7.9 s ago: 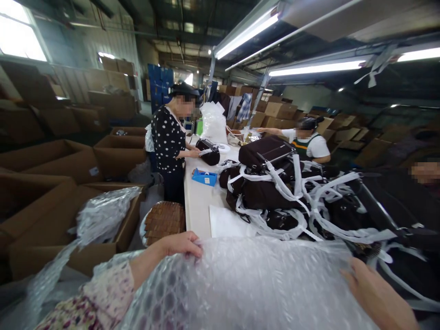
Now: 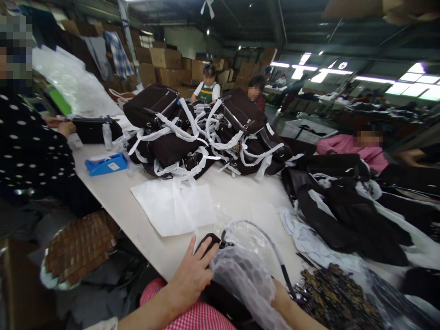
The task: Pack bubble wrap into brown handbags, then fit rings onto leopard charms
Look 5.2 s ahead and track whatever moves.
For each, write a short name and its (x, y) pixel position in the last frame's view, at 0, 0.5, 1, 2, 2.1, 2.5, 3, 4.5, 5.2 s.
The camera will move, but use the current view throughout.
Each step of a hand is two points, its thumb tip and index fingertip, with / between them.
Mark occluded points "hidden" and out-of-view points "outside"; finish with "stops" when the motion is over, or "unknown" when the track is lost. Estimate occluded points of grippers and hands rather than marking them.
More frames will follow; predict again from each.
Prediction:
bubble wrap sheet: hidden (234, 273) (224, 282) (244, 294) (246, 295) (222, 273) (211, 261) (223, 249) hidden
dark brown handbag: (227, 295) (222, 291) (236, 286) (242, 284) (242, 284) (238, 278) (230, 278) (242, 292) (250, 293)
small folded strap in white wrapping: hidden hidden hidden hidden hidden (243, 238) (232, 271) hidden hidden

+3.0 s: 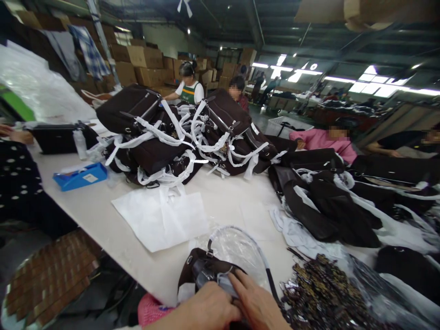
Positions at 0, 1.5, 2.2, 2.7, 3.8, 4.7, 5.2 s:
bubble wrap sheet: (203, 275) (215, 263) hidden hidden hidden hidden hidden
dark brown handbag: (223, 291) (237, 306) (244, 311) (234, 302) (229, 292) (244, 297) (240, 303)
left hand: (235, 326)/(235, 327) (273, 327)/(269, 315) (270, 309)/(271, 300) (290, 296)/(279, 290) (264, 288)/(264, 276) (208, 234)/(208, 235) (237, 224)/(235, 228)
right hand: (244, 299)/(228, 276) (299, 323)/(292, 325) outside/(312, 318) (276, 329)/(275, 303) (288, 303)/(288, 321) (325, 323)/(319, 325) unknown

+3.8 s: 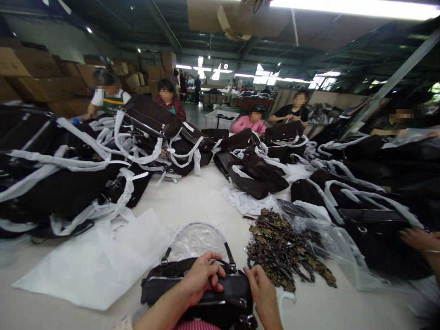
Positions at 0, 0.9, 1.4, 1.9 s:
dark brown handbag: (198, 295) (207, 291) (210, 298) (184, 326)
left hand: (222, 270)/(222, 259) (160, 253)/(162, 254) (191, 226)/(192, 230) (176, 268)/(179, 268)
right hand: (245, 268)/(250, 282) (268, 265)/(267, 269) unknown

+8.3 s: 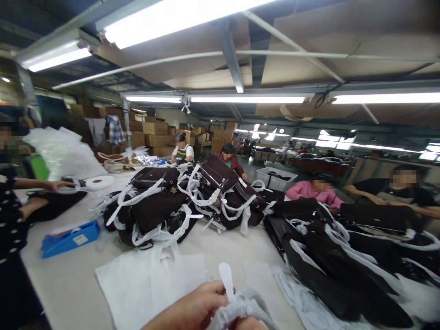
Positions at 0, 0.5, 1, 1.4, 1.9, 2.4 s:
white fastening strip: (227, 280) (226, 258) (229, 256) (228, 261) (230, 263) (230, 271)
left hand: (238, 310)/(239, 309) (236, 251)/(231, 264) (232, 260)/(230, 263) (226, 261)/(231, 261) (224, 265)/(225, 272) (229, 279)/(229, 289)

